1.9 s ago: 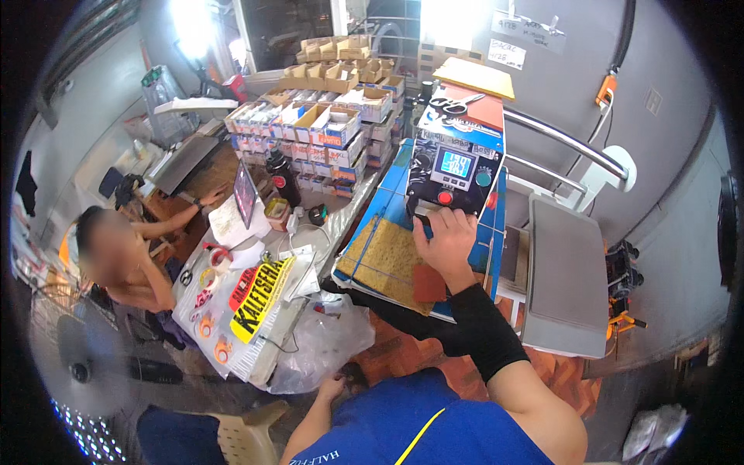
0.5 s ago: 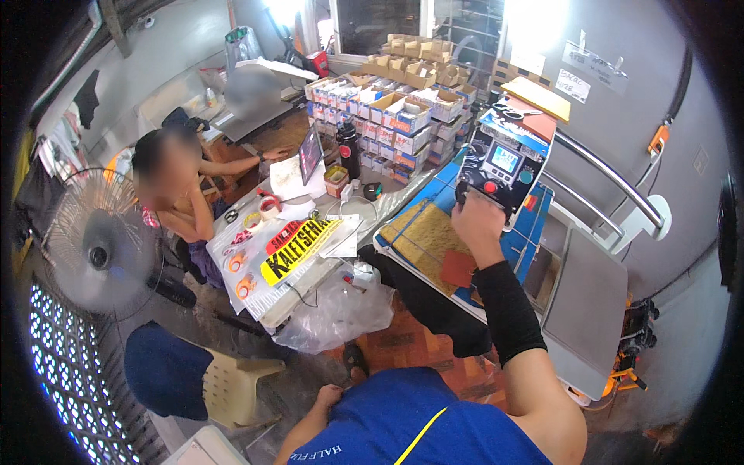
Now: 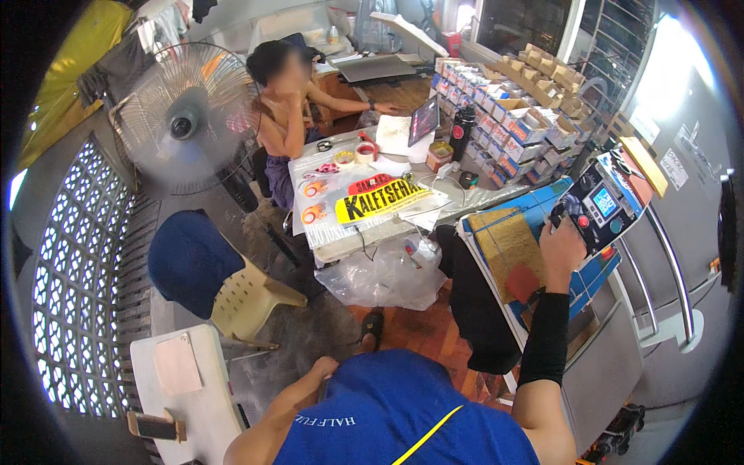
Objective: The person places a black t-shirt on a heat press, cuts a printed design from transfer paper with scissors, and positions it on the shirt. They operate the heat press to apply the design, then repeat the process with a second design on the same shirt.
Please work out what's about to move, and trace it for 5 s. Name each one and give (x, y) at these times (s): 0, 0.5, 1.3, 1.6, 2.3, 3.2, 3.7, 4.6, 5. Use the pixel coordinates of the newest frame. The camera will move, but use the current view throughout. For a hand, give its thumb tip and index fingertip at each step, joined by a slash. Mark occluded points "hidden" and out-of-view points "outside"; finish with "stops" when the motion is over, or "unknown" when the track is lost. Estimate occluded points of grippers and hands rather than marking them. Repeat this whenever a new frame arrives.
left hand: (339, 369)/(337, 368) (330, 374)/(328, 377) (317, 384)/(319, 389) (321, 394)/(316, 397) (318, 388)/(313, 391) (326, 371)/(323, 370) (340, 340)/(335, 338) (347, 301)/(344, 301) (368, 301)/(367, 301)

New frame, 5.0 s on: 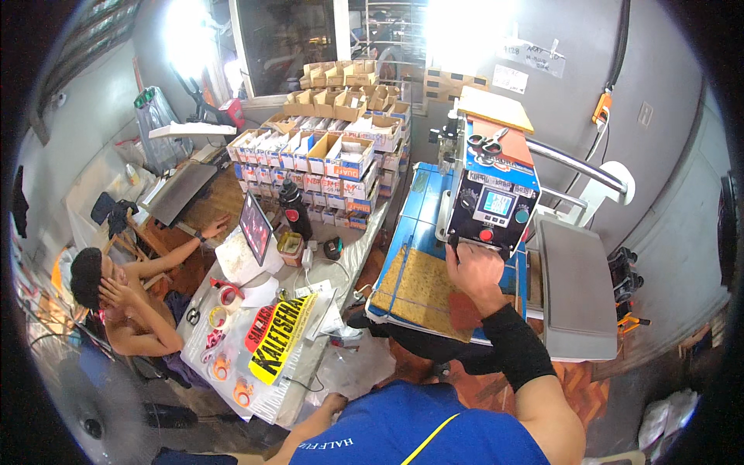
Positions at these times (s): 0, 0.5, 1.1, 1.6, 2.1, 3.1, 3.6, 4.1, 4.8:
blue and white heat press head: (477, 219) (514, 231) (577, 257) (592, 256) (599, 247) stops
black t-shirt: (424, 345) (424, 345) (424, 345) (424, 345) (432, 309) (447, 277) (439, 286) (445, 282) (449, 286)
small red silicone pad: hidden hidden hidden (525, 258) (587, 295) stops
left hand: (348, 404)/(347, 404) (357, 327)/(353, 332) (437, 250)/(436, 247) (516, 242)/(517, 241) (392, 244)/(393, 236) (350, 179)/(348, 177) (389, 183)/(384, 186) (416, 182)/(418, 175) (451, 200)/(455, 192)
right hand: (449, 247)/(463, 257) (501, 267)/(512, 276) (586, 281)/(590, 293) (600, 283)/(605, 296) (533, 272)/(536, 269) (594, 253)/(591, 245) (529, 220)/(531, 222) (496, 206)/(503, 200) (465, 204)/(467, 194)

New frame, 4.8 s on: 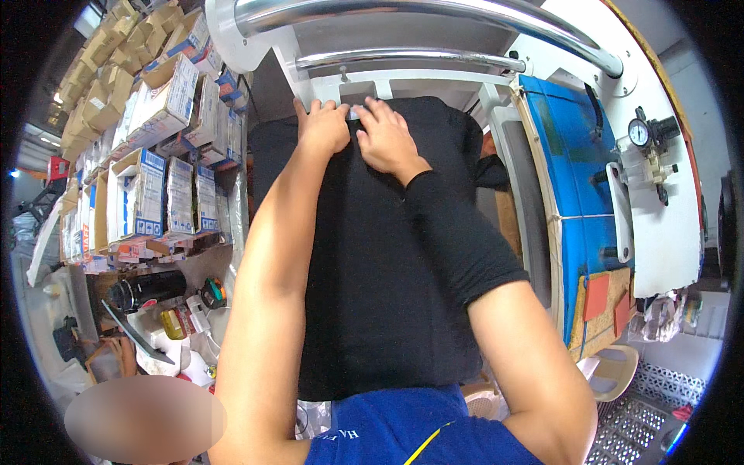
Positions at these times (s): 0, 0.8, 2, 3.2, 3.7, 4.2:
black t-shirt: (384, 250) (369, 247) (369, 255) (380, 230) (381, 235) (376, 236)
left hand: (336, 125)/(340, 104) (263, 344)/(271, 336) (261, 343)/(268, 342) (233, 264)/(234, 248) (294, 319)/(290, 317) (296, 321)/(287, 319)
right hand: (362, 131)/(362, 108) (499, 307)/(490, 303) (504, 306)/(497, 300) (475, 270)/(482, 269) (477, 274)/(487, 276) (475, 274)/(484, 278)

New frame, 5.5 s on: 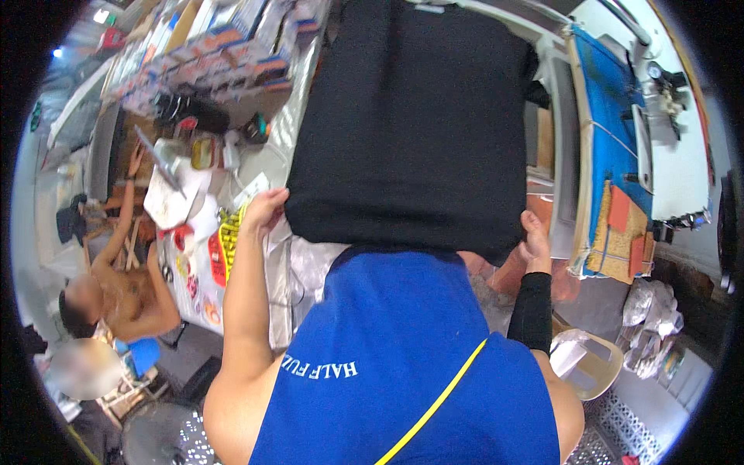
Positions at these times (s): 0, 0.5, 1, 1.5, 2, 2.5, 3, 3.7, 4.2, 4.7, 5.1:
black t-shirt: (413, 134) (452, 145) (432, 120) (450, 73) (428, 64) (420, 83) (430, 68) (459, 144) stops
transfer sheet with yellow and red lettering: (226, 250) (226, 250) (226, 250) (226, 250) (226, 250) (226, 250) (226, 250) (226, 250) (224, 273) (254, 219) (339, 115)
left hand: (286, 191)/(290, 193) (278, 188)/(286, 186) (330, 198)/(339, 201) (291, 70)/(288, 65) (298, 72)/(300, 70) (319, 72)/(324, 77) (331, 153)/(337, 162) (311, 182)/(311, 182) (225, 219)/(223, 208) (209, 151)/(226, 130) (291, 31)/(287, 24)
right hand: (524, 211)/(518, 212) (523, 217)/(515, 213) (493, 206)/(478, 205) (543, 94)/(529, 86) (537, 95)/(530, 97) (532, 102)/(530, 111) (505, 160)/(488, 163) (571, 140)/(569, 140) (700, 124)/(700, 142) (704, 144)/(707, 151) unknown

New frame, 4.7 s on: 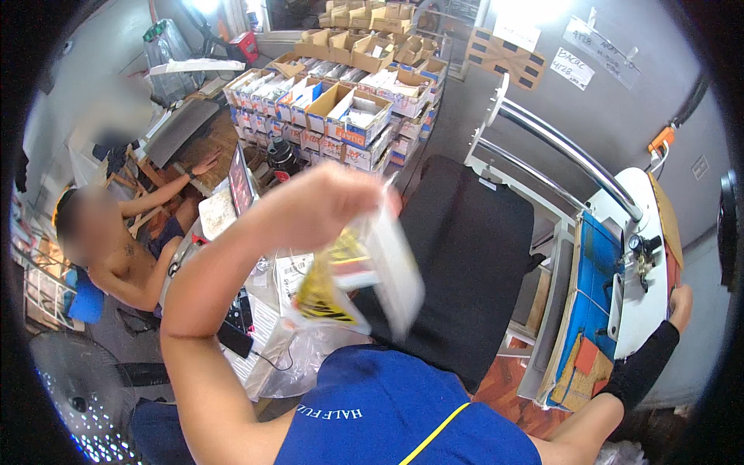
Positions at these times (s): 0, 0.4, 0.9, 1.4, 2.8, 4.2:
transfer sheet with yellow and red lettering: (355, 273) (399, 241) (431, 255) (455, 266) (454, 280) (242, 324)
black-handled scissors: hidden (690, 296) (492, 351) (453, 346) (467, 332) (472, 267)
left hand: (361, 218)/(380, 214) (396, 162)/(394, 153) (440, 246)/(441, 227) (455, 297)/(466, 278) (448, 324)/(461, 321) (186, 304)/(176, 297)
right hand: (678, 291)/(682, 296) (687, 307)/(693, 293) (495, 358)/(496, 344) (446, 354)/(451, 344) (464, 329)/(461, 328) (470, 290)/(478, 265)

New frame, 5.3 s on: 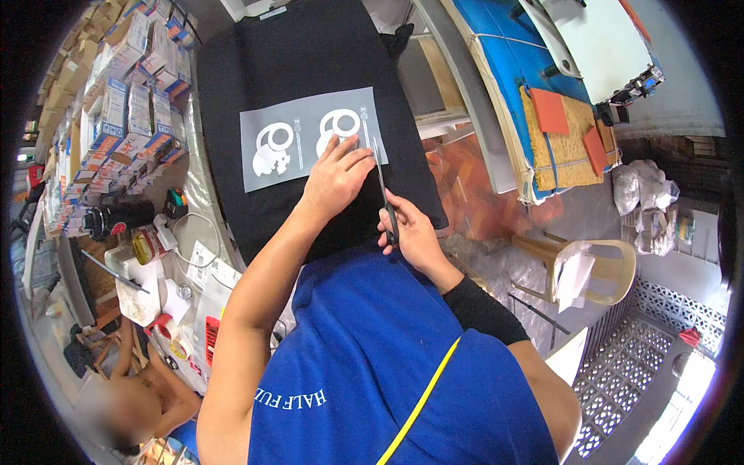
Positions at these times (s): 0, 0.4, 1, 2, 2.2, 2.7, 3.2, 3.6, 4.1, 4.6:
black-handled scissors: (386, 200) (387, 199) (386, 185) (366, 202) (363, 202) (361, 201) (362, 201) (360, 190) (359, 181) (356, 143)
transfer film piece with two round logos: (312, 138) (310, 140) (310, 144) (306, 120) (301, 121) (304, 122) (304, 122) (305, 128) (301, 134) (296, 155)
left hand: (363, 169)/(369, 162) (365, 169)/(370, 161) (366, 171)/(371, 161) (327, 178)/(325, 155) (332, 170)/(333, 162) (340, 172)/(338, 164) (339, 171)/(339, 164) (339, 177)/(341, 171) (336, 181)/(338, 172) (339, 218)/(331, 198)
right hand: (379, 214)/(383, 189) (378, 210)/(383, 188) (375, 191)/(379, 175) (364, 221)/(363, 197) (357, 220)/(358, 196) (354, 219)/(356, 196) (355, 220)/(358, 196) (351, 202)/(354, 182) (350, 194)/(354, 176) (350, 153)/(354, 139)

